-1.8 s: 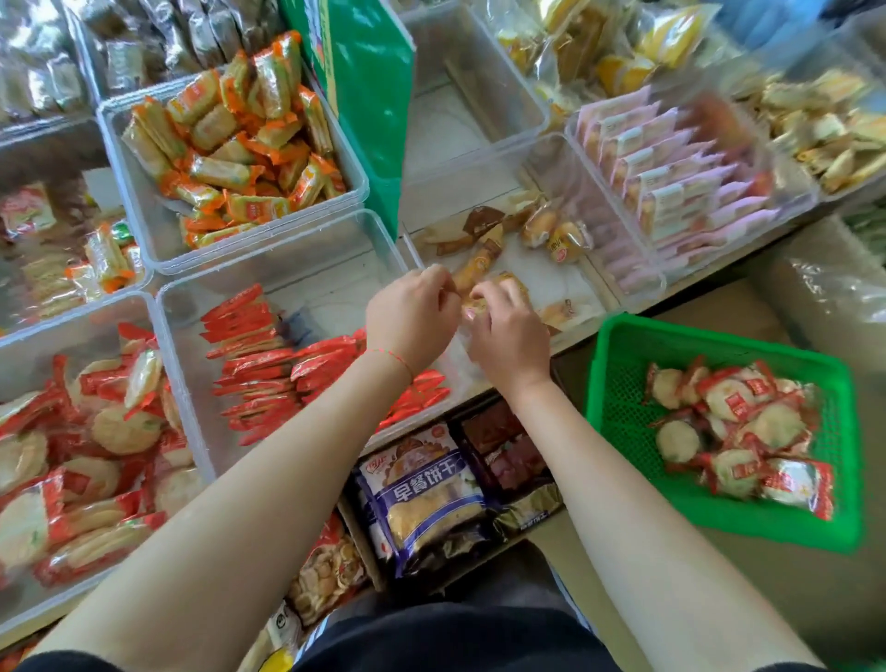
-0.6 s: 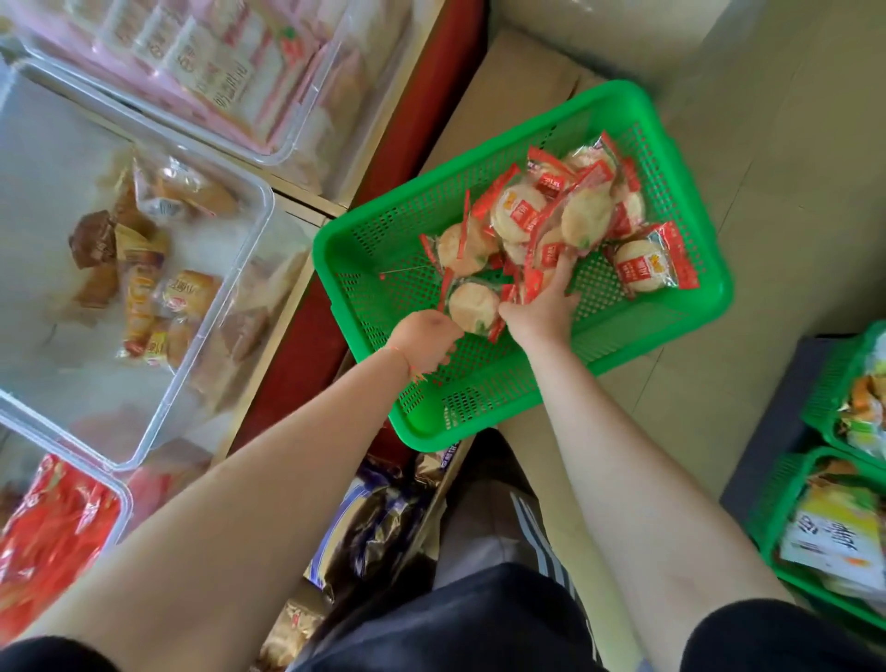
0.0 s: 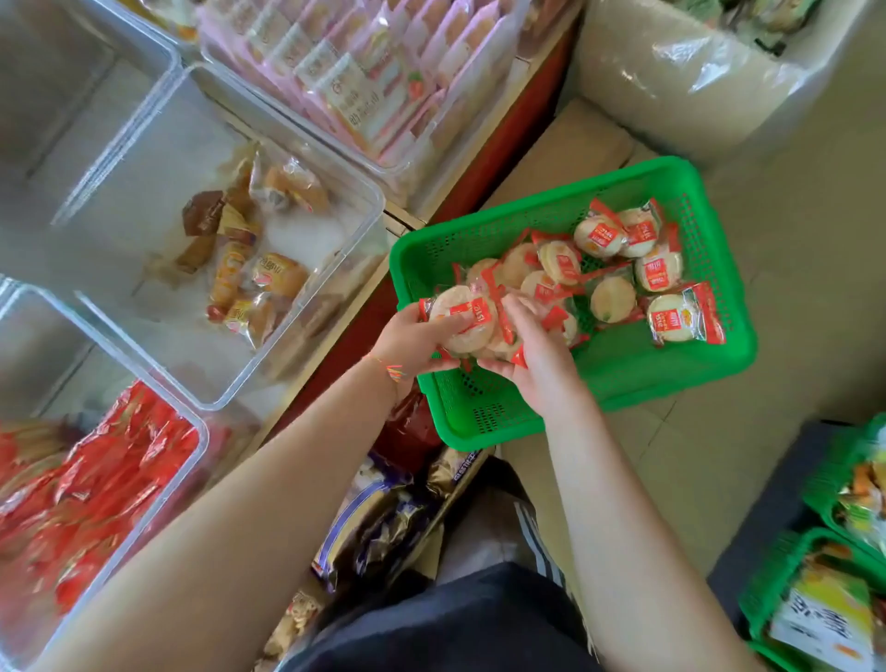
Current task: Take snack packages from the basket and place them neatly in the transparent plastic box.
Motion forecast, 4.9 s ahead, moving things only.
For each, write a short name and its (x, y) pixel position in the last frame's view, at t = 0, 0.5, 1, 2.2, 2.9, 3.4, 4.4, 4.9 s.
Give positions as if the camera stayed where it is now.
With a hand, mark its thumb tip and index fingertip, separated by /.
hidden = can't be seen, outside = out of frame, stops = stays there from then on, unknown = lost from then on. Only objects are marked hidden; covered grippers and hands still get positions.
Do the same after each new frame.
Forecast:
red-edged round rice cracker packet: (462, 317) (196, 354) (12, 436) (70, 399) (144, 412) (126, 406) hidden hidden
red-edged round rice cracker packet: (504, 327) (261, 346) outside outside (98, 413) (70, 420) hidden hidden
red-edged round rice cracker packet: (523, 331) (523, 331) (523, 331) hidden hidden hidden (491, 336) (494, 350)
red-edged round rice cracker packet: (556, 319) (556, 319) (556, 319) hidden hidden hidden (544, 314) (547, 351)
left hand: (470, 317)/(464, 314) (109, 352)/(140, 358) outside (20, 433)/(37, 406) (106, 420)/(113, 414) (74, 428)/(86, 398) (471, 342)/(471, 326) (475, 350)/(472, 322)
right hand: (501, 298)/(495, 300) (262, 331)/(270, 312) outside (14, 364)/outside (121, 403)/(135, 385) (99, 404)/(81, 385) (530, 330)/(578, 313) (534, 345)/(549, 344)

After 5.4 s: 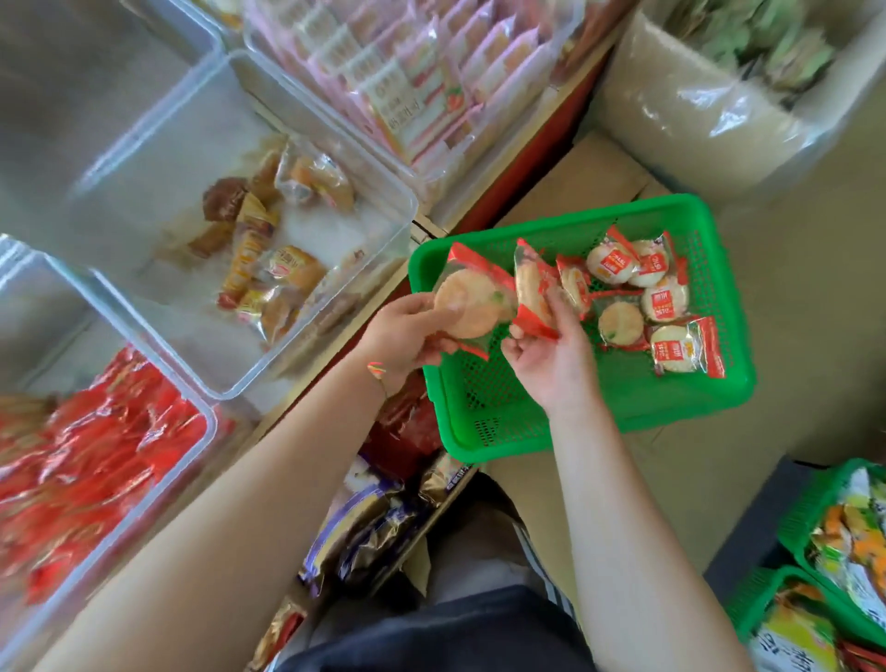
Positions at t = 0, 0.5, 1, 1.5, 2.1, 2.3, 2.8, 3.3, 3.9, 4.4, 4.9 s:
red-edged round rice cracker packet: (469, 301) (96, 370) outside outside outside outside (99, 385) (81, 404) hidden hidden hidden
red-edged round rice cracker packet: (534, 292) (201, 329) (79, 351) outside outside (13, 316) (86, 368) (122, 380) hidden hidden hidden
left hand: (459, 307)/(459, 313) (47, 371)/(54, 358) outside outside outside outside (86, 390)/(92, 380) (60, 401)/(70, 413) (98, 364)/(96, 334) (487, 337)/(494, 321) (495, 343)/(500, 345)
right hand: (541, 290)/(525, 293) (182, 311)/(166, 308) (70, 374)/(87, 345) outside outside (14, 320)/(10, 306) (83, 351)/(86, 355) (116, 371)/(119, 354) (137, 342)/(139, 330) (534, 331)/(547, 303) (530, 341)/(562, 294)

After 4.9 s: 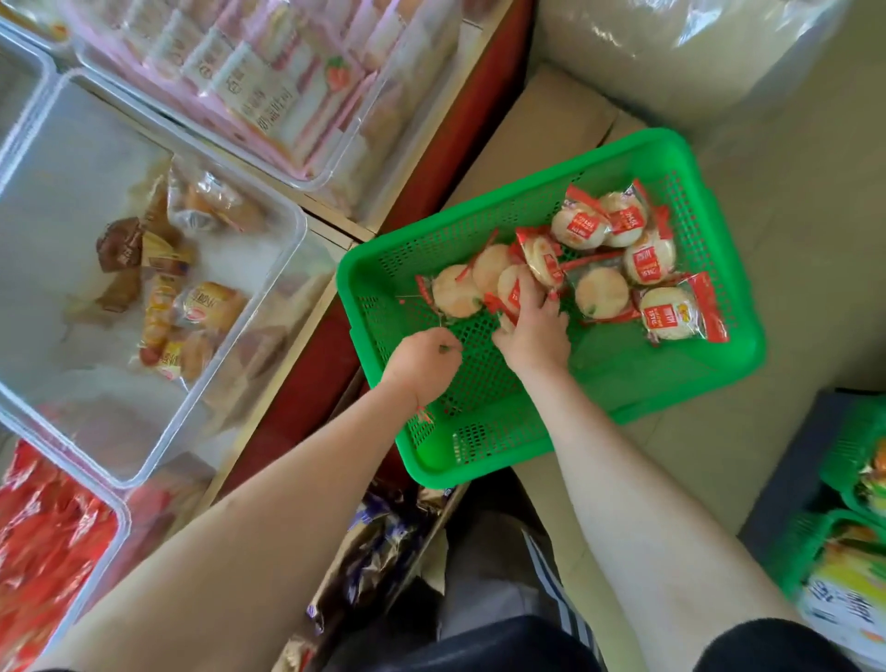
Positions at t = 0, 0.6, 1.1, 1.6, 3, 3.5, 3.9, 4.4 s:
red-edged round rice cracker packet: hidden (416, 414) (174, 583) outside outside outside outside outside
red-edged round rice cracker packet: (516, 288) (380, 348) (174, 516) (42, 504) outside (24, 449) (32, 450) (13, 455)
left hand: (451, 348)/(460, 347) (393, 377)/(373, 343) (152, 612)/(146, 523) outside outside outside outside outside
right hand: (497, 332)/(524, 272) (376, 317)/(367, 326) (119, 550)/(156, 486) outside/(35, 448) outside outside outside outside

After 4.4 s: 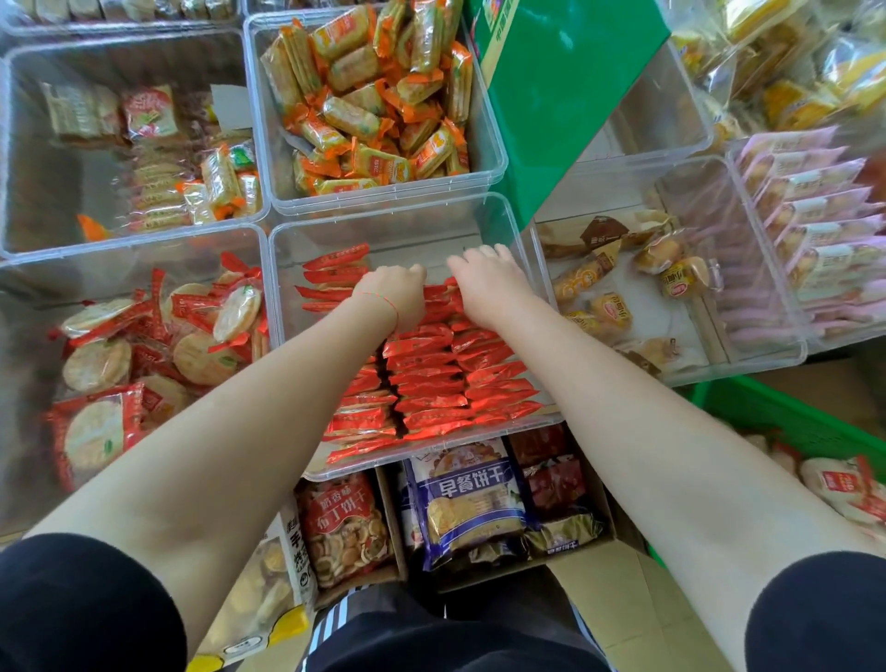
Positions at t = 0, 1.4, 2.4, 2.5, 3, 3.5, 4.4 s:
red-edged round rice cracker packet: hidden (686, 436) (685, 438) (649, 412) (512, 327) (457, 219) (447, 280)
red-edged round rice cracker packet: hidden (724, 447) (679, 386) (630, 354) (412, 303) (417, 233) (421, 286)
left hand: (402, 295)/(414, 278) (705, 450)/(709, 408) (698, 386)/(668, 365) (648, 352)/(618, 340) (396, 315)/(387, 294) (431, 236)/(433, 222) (423, 281)/(420, 272)
right hand: (471, 277)/(456, 266) (669, 455)/(711, 422) (714, 430)/(686, 363) (674, 411)/(648, 339) (507, 333)/(508, 312) (477, 223)/(452, 210) (462, 286)/(449, 272)

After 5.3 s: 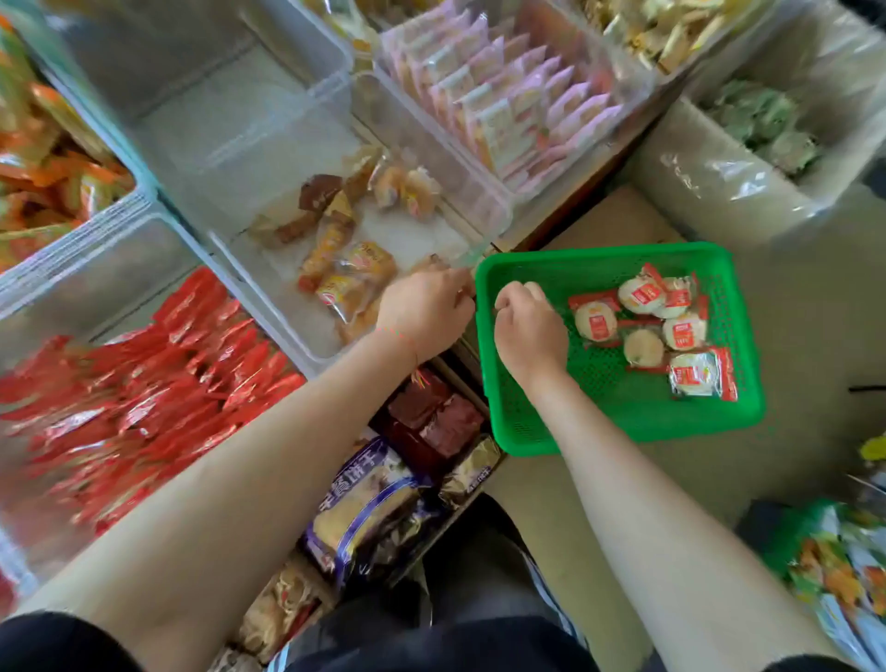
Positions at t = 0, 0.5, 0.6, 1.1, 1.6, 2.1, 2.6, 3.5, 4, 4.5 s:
red-edged round rice cracker packet: (644, 348) (646, 345) (641, 344) (587, 328) (543, 329) (524, 297) (67, 305) (126, 323) (146, 318) (144, 315)
red-edged round rice cracker packet: (595, 321) (595, 321) (595, 321) (595, 321) (569, 323) (546, 302) (237, 288) (154, 303) (174, 299) (171, 299)
left hand: (463, 292)/(470, 289) (553, 344)/(551, 354) (553, 352)/(552, 357) (590, 329)/(587, 340) (550, 344)/(546, 334) (521, 316)/(528, 297) (87, 327)/(91, 312) (112, 340)/(123, 327) (141, 327)/(153, 327) (128, 315)/(136, 309)
right hand: (513, 307)/(501, 310) (609, 360)/(647, 333) (609, 358)/(646, 335) (599, 320)/(576, 343) (553, 344)/(588, 307) (572, 287)/(540, 272) (216, 281)/(260, 260) (146, 280)/(146, 287) (174, 293)/(165, 292) (166, 291)/(164, 293)

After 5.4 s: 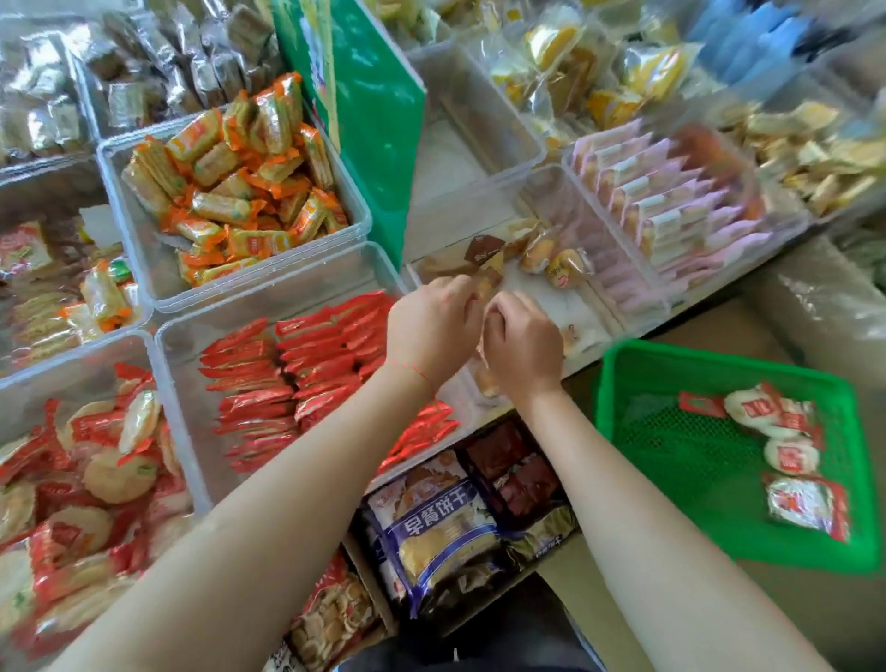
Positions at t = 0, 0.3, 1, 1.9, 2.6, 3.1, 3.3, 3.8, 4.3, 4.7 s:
red-edged round rice cracker packet: (804, 503) (804, 503) (758, 485) (683, 443) (672, 415) (408, 347) (288, 295) (300, 306) stops
red-edged round rice cracker packet: (792, 456) (792, 456) (792, 456) (780, 451) (728, 431) (490, 310) (385, 282) (335, 283) (341, 287) (323, 295)
left hand: (470, 294)/(466, 304) (675, 404)/(664, 407) (698, 465)/(692, 472) (692, 438)/(678, 433) (673, 422)/(668, 408) (411, 328)/(419, 328) (294, 302)/(292, 302) (278, 314)/(282, 302) (273, 315)/(277, 300) (318, 335)/(294, 296)
right hand: (499, 308)/(495, 324) (697, 424)/(694, 413) (743, 491)/(788, 482) (785, 456)/(806, 476) (709, 427)/(705, 418) (486, 307)/(480, 308) (386, 303)/(395, 282) (364, 264)/(355, 269) (364, 266)/(360, 272) (344, 290)/(332, 279)

